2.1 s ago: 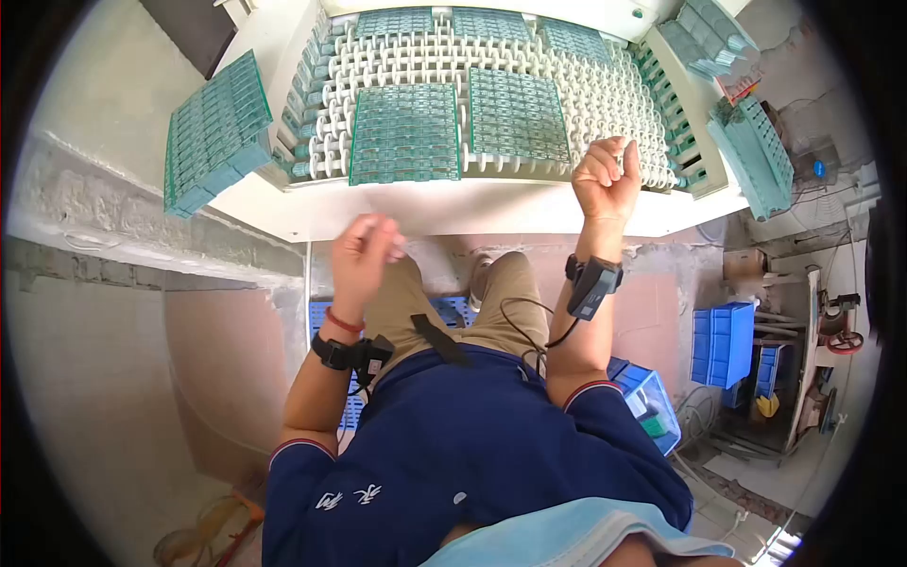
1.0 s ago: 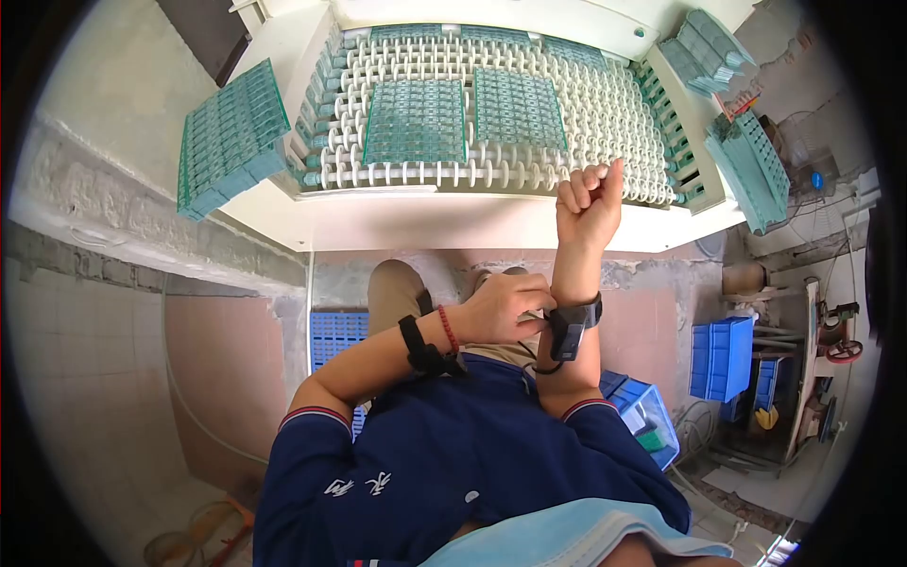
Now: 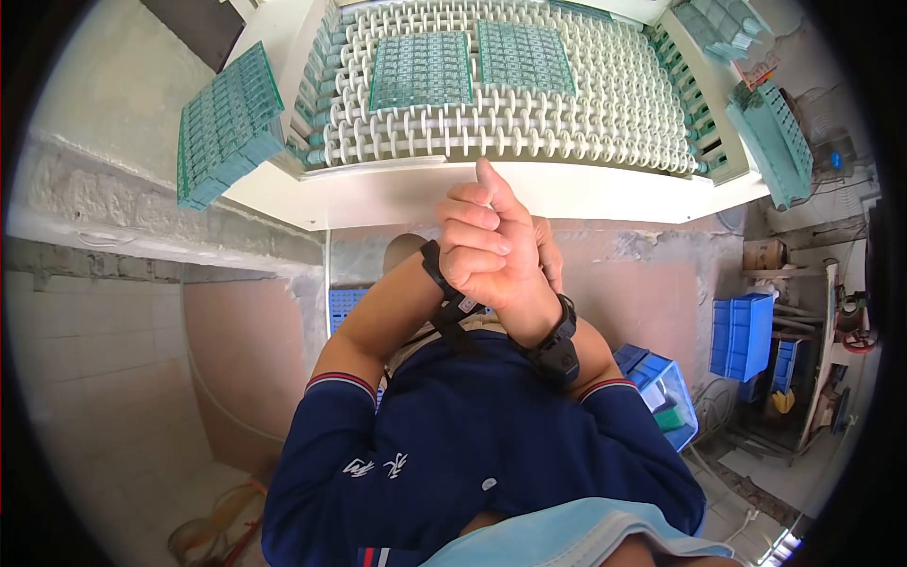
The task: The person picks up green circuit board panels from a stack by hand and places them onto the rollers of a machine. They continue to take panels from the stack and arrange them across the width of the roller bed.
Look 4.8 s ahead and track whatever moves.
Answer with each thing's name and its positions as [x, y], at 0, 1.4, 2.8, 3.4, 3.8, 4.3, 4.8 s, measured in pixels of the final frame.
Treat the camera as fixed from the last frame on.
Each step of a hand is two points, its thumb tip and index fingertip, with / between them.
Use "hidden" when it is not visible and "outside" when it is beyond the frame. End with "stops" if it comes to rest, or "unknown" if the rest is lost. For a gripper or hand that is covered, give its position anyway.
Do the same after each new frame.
left hand: [526, 228]/[539, 230] [376, 134]/[394, 132] [382, 138]/[401, 163] [438, 166]/[458, 207] [450, 173]/[468, 213] [482, 193]/[497, 242] [345, 160]/[371, 202]
right hand: [490, 164]/[493, 199] [509, 171]/[504, 198] [412, 298]/[400, 284] [386, 277]/[378, 265] [376, 271]/[367, 264] [377, 250]/[365, 248] [468, 210]/[455, 218]

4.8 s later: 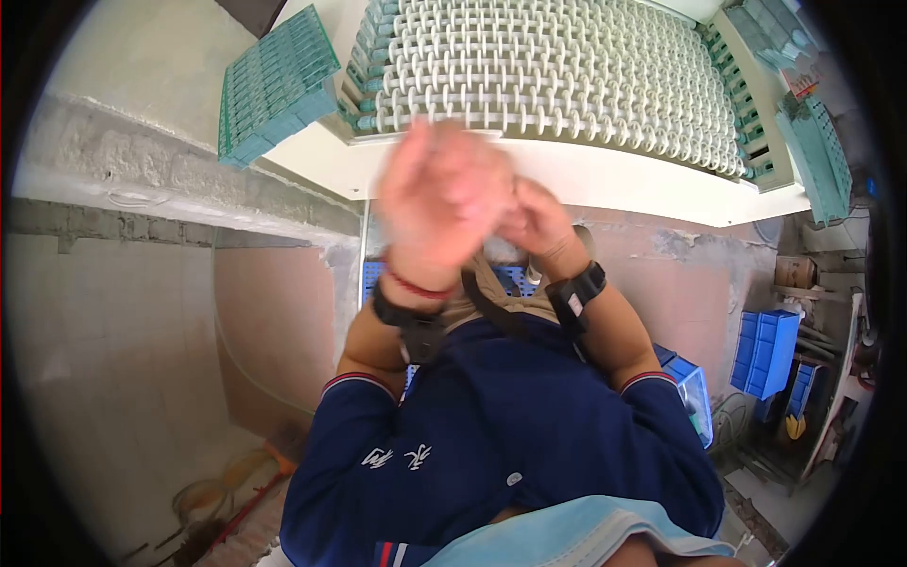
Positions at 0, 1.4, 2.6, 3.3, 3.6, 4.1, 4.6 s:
green circuit board panel: hidden [266, 80] [235, 95] [400, 39] [487, 76] [621, 84] [697, 91]
green circuit board panel: hidden hidden hidden hidden hidden [481, 63] [464, 49]
green circuit board panel: hidden hidden hidden hidden hidden [571, 75] outside
left hand: [413, 118]/[442, 162] [536, 243]/[543, 208] [237, 147]/[208, 153] [292, 188]/[260, 176] [443, 197]/[433, 181] [505, 148]/[485, 99] [490, 132]/[458, 85]
right hand: [526, 186]/[512, 194] [608, 33]/[581, 54] [305, 60]/[333, 69] [502, 37]/[497, 50] [553, 99]/[557, 110] [682, 112]/[686, 118] [646, 115]/[660, 99]

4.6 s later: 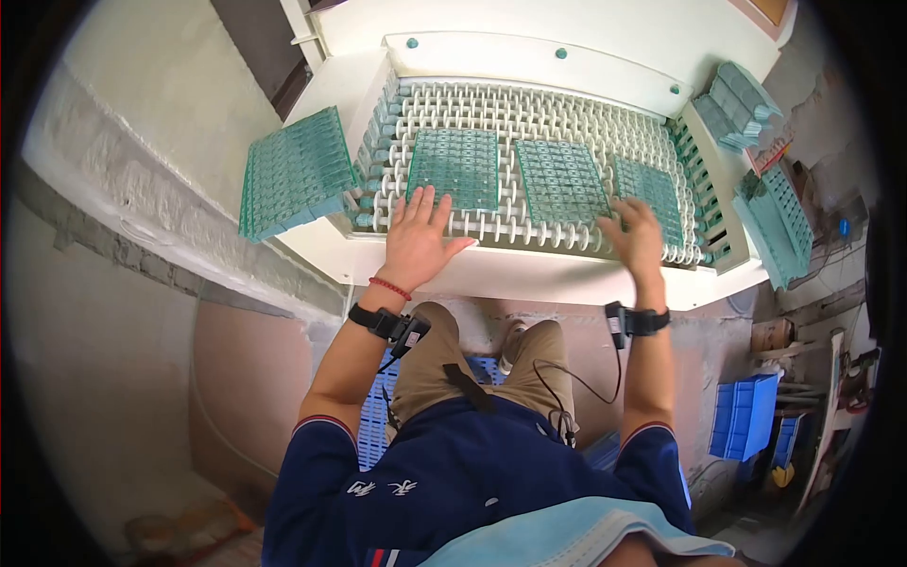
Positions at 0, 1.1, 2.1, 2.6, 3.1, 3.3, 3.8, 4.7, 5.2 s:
green circuit board panel: [648, 198] [621, 156] stops
green circuit board panel: [453, 167] [447, 116] stops
green circuit board panel: [298, 170] [298, 170] [474, 232] [523, 238] [617, 225] [652, 225] [651, 211] [609, 144] [609, 144]
green circuit board panel: hidden hidden hidden [450, 233] [453, 211] [454, 205] [446, 185] [422, 139] [422, 139]
green circuit board panel: hidden hidden hidden hidden [551, 211] [527, 123] stops
left hand: [469, 240]/[446, 197] [260, 242]/[224, 234] [410, 272]/[429, 268] [408, 264]/[422, 267] [401, 258]/[398, 260] [437, 269]/[422, 244] [462, 256]/[452, 215] [267, 228]/[233, 226] [271, 226]/[234, 231]
right hand: [605, 222]/[619, 205] [410, 179]/[415, 189] [527, 270]/[525, 276] [575, 274]/[571, 278] [662, 261]/[657, 264] [687, 261]/[685, 267] [643, 252]/[651, 246] [378, 198]/[383, 192] [329, 171]/[346, 175]

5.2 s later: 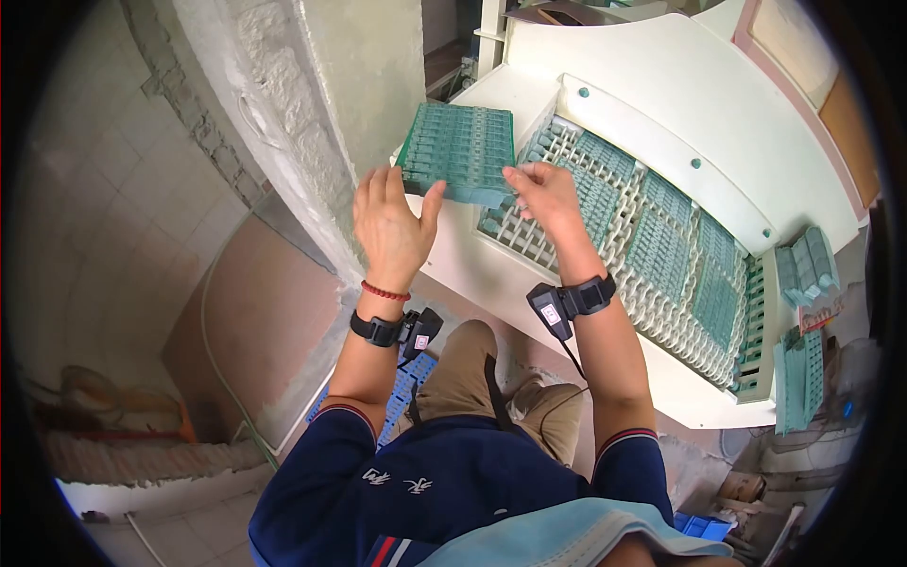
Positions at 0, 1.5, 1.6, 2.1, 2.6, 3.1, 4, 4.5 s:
green circuit board panel: [459, 146] [639, 301] [654, 306] [670, 239] stops
green circuit board panel: hidden [583, 259] [580, 251] [596, 183] stops
green circuit board panel: hidden [506, 160] [506, 160] [506, 160] [506, 160] [593, 214] [717, 310] [729, 259]
left hand: [440, 187]/[396, 169] [506, 269]/[516, 277] [504, 260]/[512, 270] [486, 255]/[500, 271] [463, 265]/[473, 270] [426, 181]/[413, 158] [419, 175]/[412, 157] [417, 176]/[402, 156]
right hand: [508, 170]/[512, 180] [651, 347]/[649, 343] [662, 353]/[661, 349] [683, 358]/[683, 357] [602, 218]/[591, 217] [647, 260]/[638, 261] [701, 335]/[718, 330] [571, 247]/[569, 238]

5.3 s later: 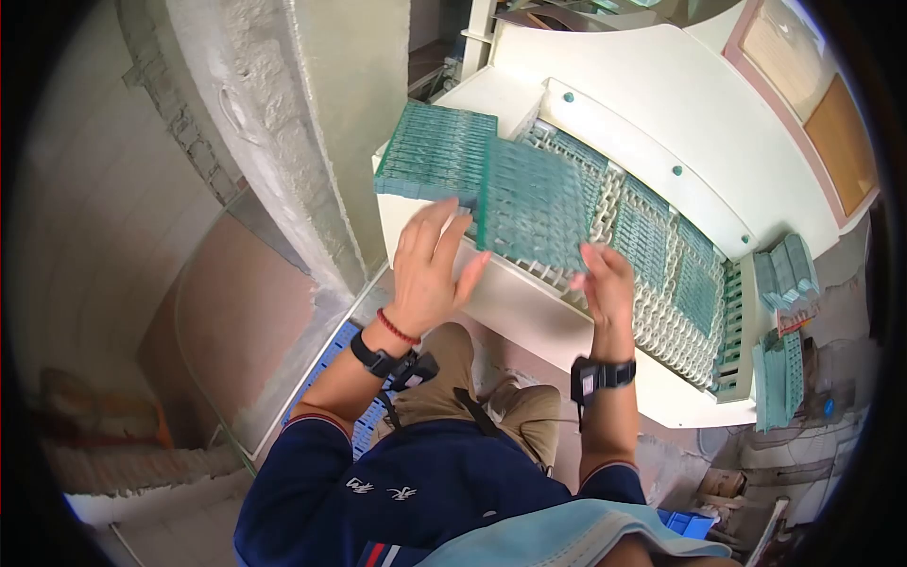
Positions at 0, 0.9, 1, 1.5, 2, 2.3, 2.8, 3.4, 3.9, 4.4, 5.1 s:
green circuit board panel: [533, 203] [606, 294] [623, 299] [690, 343] [703, 330] [707, 326] [723, 253] stops
green circuit board panel: hidden [548, 252] [553, 247] [573, 237] [570, 231] [569, 225] [597, 170] stops
green circuit board panel: [437, 147] [437, 147] [437, 147] [437, 147] [437, 147] [437, 147] [437, 147] [444, 148] [450, 150] [458, 152] [561, 256]
left hand: [480, 252]/[464, 220] [521, 269]/[519, 274] [516, 256]/[509, 261] [535, 277]/[529, 251] [553, 299]/[553, 257] [552, 295]/[555, 251] [415, 191]/[376, 168] [417, 191]/[379, 171] [422, 187]/[377, 168] [434, 192]/[398, 175] [479, 173]/[459, 143]
right hand: [587, 245]/[580, 247] [630, 338]/[623, 339] [645, 343]/[638, 343] [705, 382]/[704, 384] [676, 347]/[688, 342] [672, 344]/[684, 338] [587, 293]/[594, 281] [491, 177]/[495, 190] [504, 185]/[505, 194] [510, 191]/[515, 195] [587, 300]/[582, 301]

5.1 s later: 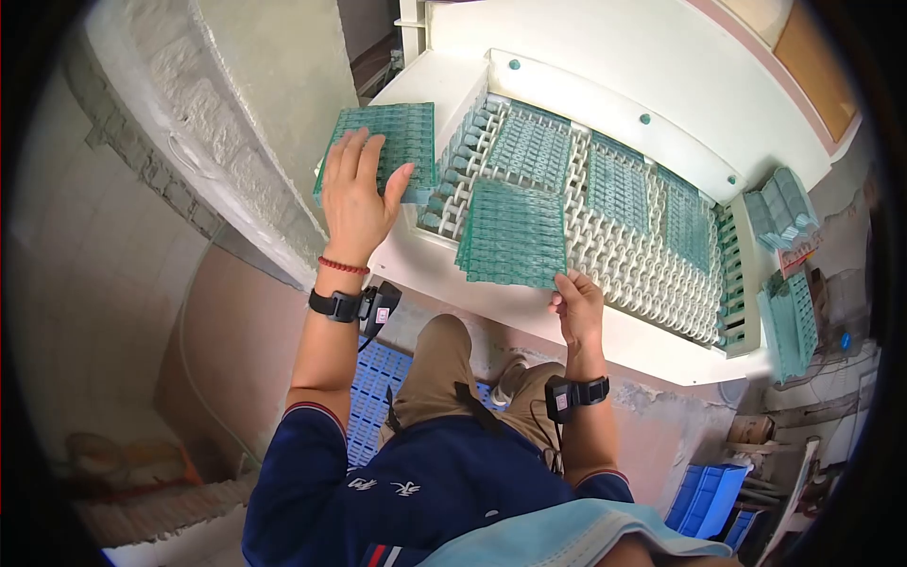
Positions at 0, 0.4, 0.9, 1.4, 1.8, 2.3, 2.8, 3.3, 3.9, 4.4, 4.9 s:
green circuit board panel: [516, 235] [576, 248] [687, 294] [695, 263] stops
green circuit board panel: [489, 231] [520, 215] [520, 215] [520, 215] [526, 195] [534, 180] [529, 160] stops
green circuit board panel: hidden hidden [645, 239] [645, 239] [645, 239] [645, 239] [638, 217] [614, 198] stops
bunch of green circuit board panels: hidden hidden hidden hidden hidden hidden hidden [374, 149] [368, 149] [468, 193] [527, 266]
left hand: [407, 166]/[381, 140] [409, 166]/[389, 145] [407, 165]/[393, 146] [407, 165]/[394, 147] [407, 167]/[390, 151] [404, 167]/[392, 150] [406, 166]/[393, 150] [348, 183]/[315, 163] [353, 197]/[314, 186] [412, 254]/[388, 227] [473, 282]/[481, 290]
right hand: [561, 274]/[557, 275] [615, 289]/[611, 290] [706, 335]/[706, 338] [563, 272]/[575, 244] [496, 240]/[516, 222] [495, 213]/[520, 208] [575, 236]/[599, 237] [571, 235]/[585, 228] [423, 169]/[436, 178] [533, 238]/[527, 239] [560, 311]/[559, 312]

